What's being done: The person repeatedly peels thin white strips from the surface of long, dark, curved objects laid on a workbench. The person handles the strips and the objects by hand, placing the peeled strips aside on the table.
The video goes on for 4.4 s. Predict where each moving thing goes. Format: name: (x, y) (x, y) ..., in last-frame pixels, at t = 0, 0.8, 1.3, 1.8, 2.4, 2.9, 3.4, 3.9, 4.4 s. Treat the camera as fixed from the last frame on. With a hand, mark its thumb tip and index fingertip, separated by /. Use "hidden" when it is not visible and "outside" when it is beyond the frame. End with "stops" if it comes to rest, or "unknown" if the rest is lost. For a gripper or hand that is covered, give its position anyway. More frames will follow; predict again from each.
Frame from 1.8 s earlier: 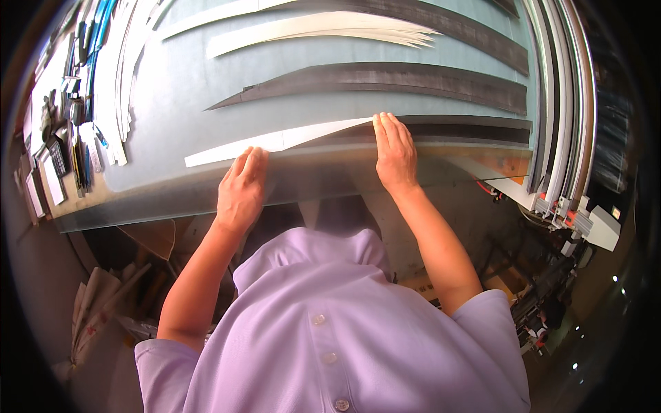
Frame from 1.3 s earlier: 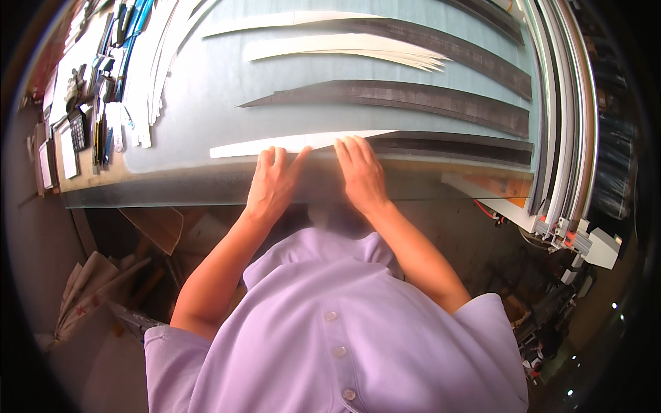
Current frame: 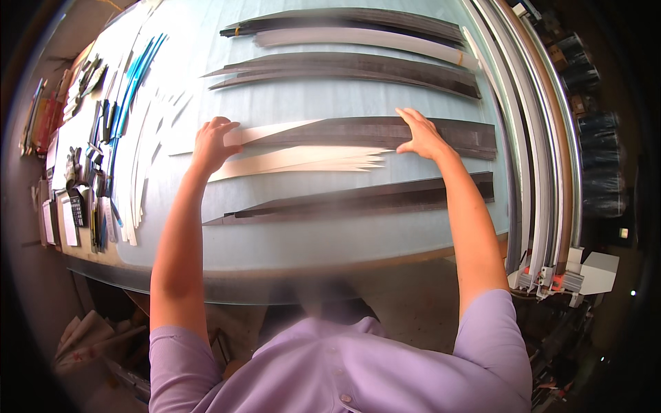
long dark tapered strip: (364, 197) (355, 202) (345, 204) (329, 211) (314, 215) (314, 215) (320, 225) (345, 243) (344, 241)
small clear backing film: hidden hidden hidden hidden (238, 191) (257, 171) hidden hidden hidden
left hand: (234, 143)/(236, 126) (251, 215)/(250, 206) (250, 217)/(250, 211) (203, 226)/(197, 214) (205, 229)/(199, 216) (209, 231)/(200, 216) (290, 259)/(287, 249) (280, 255)/(290, 263) (282, 267)/(279, 249)
right hand: (403, 142)/(400, 111) (319, 213)/(323, 207) (319, 213)/(325, 210) (252, 219)/(257, 217) (257, 199)/(259, 202) (267, 191)/(275, 194) (201, 289)/(202, 288) (322, 175)/(326, 173) (311, 153)/(313, 153)

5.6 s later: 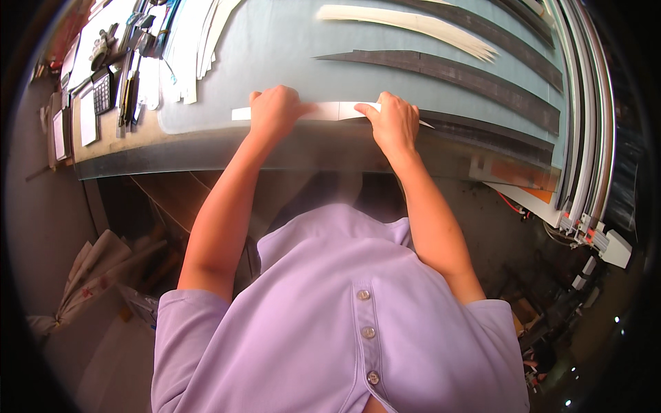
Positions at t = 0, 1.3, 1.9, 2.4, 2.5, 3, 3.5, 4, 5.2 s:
white tapered strip: (333, 110) (333, 112) (333, 114) (323, 115) (327, 117) stops
left hand: (312, 108)/(288, 115) (311, 109)/(288, 115) (307, 108)/(289, 108) (324, 134)/(332, 117) (323, 134)/(332, 118) (317, 138)/(329, 119) (318, 135)/(327, 119) (318, 136)/(337, 115) (276, 146)/(297, 120)
right hand: (355, 105)/(383, 114) (355, 111)/(377, 112) (355, 111)/(376, 111) (347, 126)/(361, 125) (367, 125)/(379, 123) (418, 114)/(430, 121) (417, 113)/(430, 118) (426, 111)/(437, 109) (429, 132)/(429, 114)

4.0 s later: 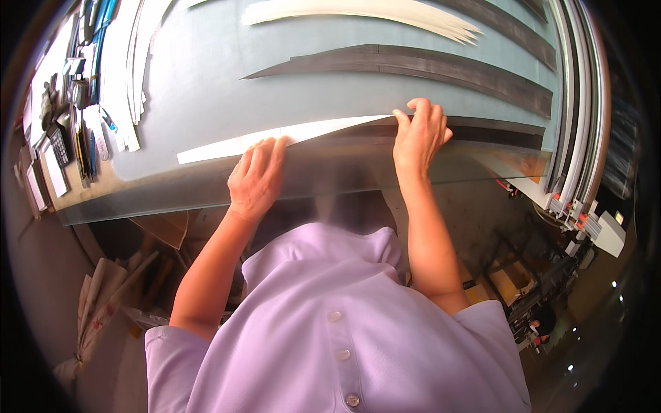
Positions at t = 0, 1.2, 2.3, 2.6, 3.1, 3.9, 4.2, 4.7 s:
long dark tapered strip: (415, 128) (415, 128) outside stops
white tapered strip: (281, 136) (279, 134) outside outside stops
long dark tapered strip: (405, 60) (405, 60) (405, 60) (405, 60) (448, 69) (456, 70) (450, 68) (432, 65)
left hand: (268, 160)/(285, 136) (228, 177)/(244, 146) outside outside (307, 74)/(311, 59) (296, 68)/(296, 44) (248, 86)/(212, 67) (250, 89)/(223, 74)
right hand: (393, 111)/(405, 109) (397, 136)/(396, 115) (488, 6)/(489, 7) (458, 15)/(461, 16) (400, 74)/(406, 71) (397, 65)/(407, 65) (308, 68)/(318, 61) (328, 38)/(337, 43)

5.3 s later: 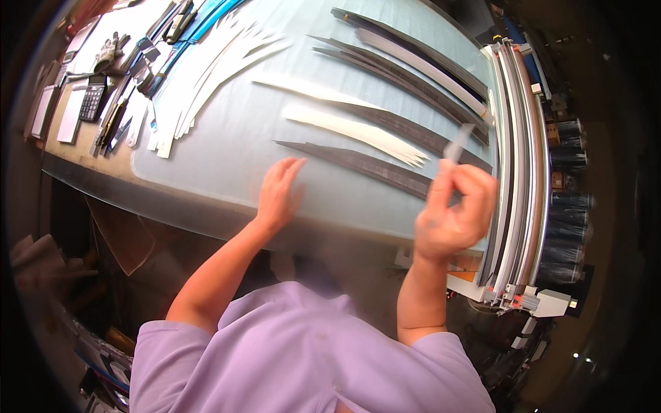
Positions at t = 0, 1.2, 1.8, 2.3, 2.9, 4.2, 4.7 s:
long dark tapered strip: (387, 173) (384, 222) (369, 219) stops
white tapered strip: hidden (355, 127) (288, 230) (282, 199) stops
left hand: (300, 187)/(301, 159) (324, 228)/(326, 230) (263, 223)/(263, 217) (260, 193)/(240, 195) stops
right hand: (441, 165)/(449, 169) (383, 137)/(383, 138) (314, 233)/(316, 229) (298, 201)/(318, 210) (296, 196)/(318, 204) stops

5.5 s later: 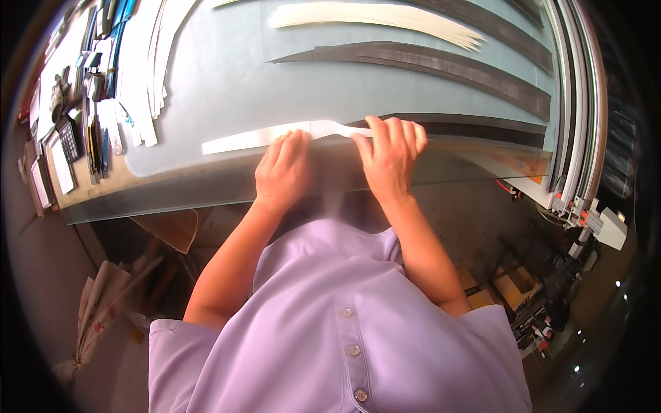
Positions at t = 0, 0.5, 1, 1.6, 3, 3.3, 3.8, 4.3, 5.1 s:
left hand: (294, 156)/(305, 132) (290, 156)/(301, 134) (289, 156)/(301, 134) (292, 158)/(323, 131) (278, 171)/(308, 133) (275, 170)/(293, 137) (256, 165)/(268, 143) (334, 134)/(337, 113) (343, 131)/(343, 117)
right hand: (355, 135)/(368, 131) (400, 114)/(411, 122) (400, 112)/(411, 118) (409, 111)/(422, 107) (391, 136)/(385, 113) (377, 145)/(365, 120) (434, 123)/(433, 103) (472, 133)/(484, 112) (406, 117)/(410, 121)

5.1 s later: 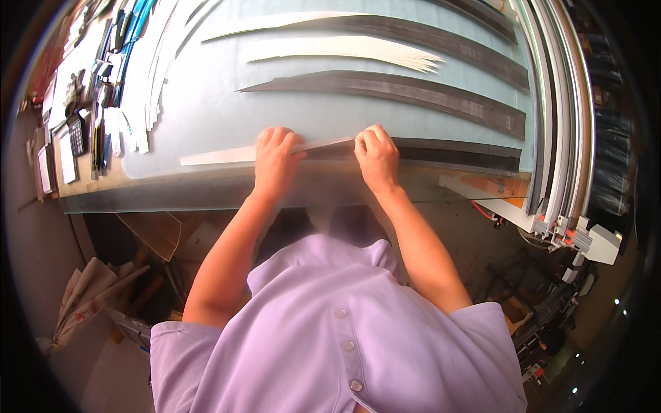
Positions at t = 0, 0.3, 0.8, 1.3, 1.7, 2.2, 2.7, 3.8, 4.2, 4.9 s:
white tapered strip: (271, 152) (268, 152) (223, 124) (251, 161) (258, 140) (262, 143) stops
left hand: (301, 153)/(299, 140) (299, 152)/(301, 136) (244, 132)/(245, 111) (233, 165)/(229, 165) (247, 140)/(236, 141) (256, 140)/(235, 152) (255, 141)/(237, 149) (255, 141)/(237, 148) (256, 141)/(237, 150) (244, 147)/(234, 134)
right hand: (359, 139)/(362, 143) (336, 172)/(341, 175) (345, 149)/(349, 147) (294, 169)/(299, 168) (279, 138)/(292, 143) (279, 141)/(302, 144) stops

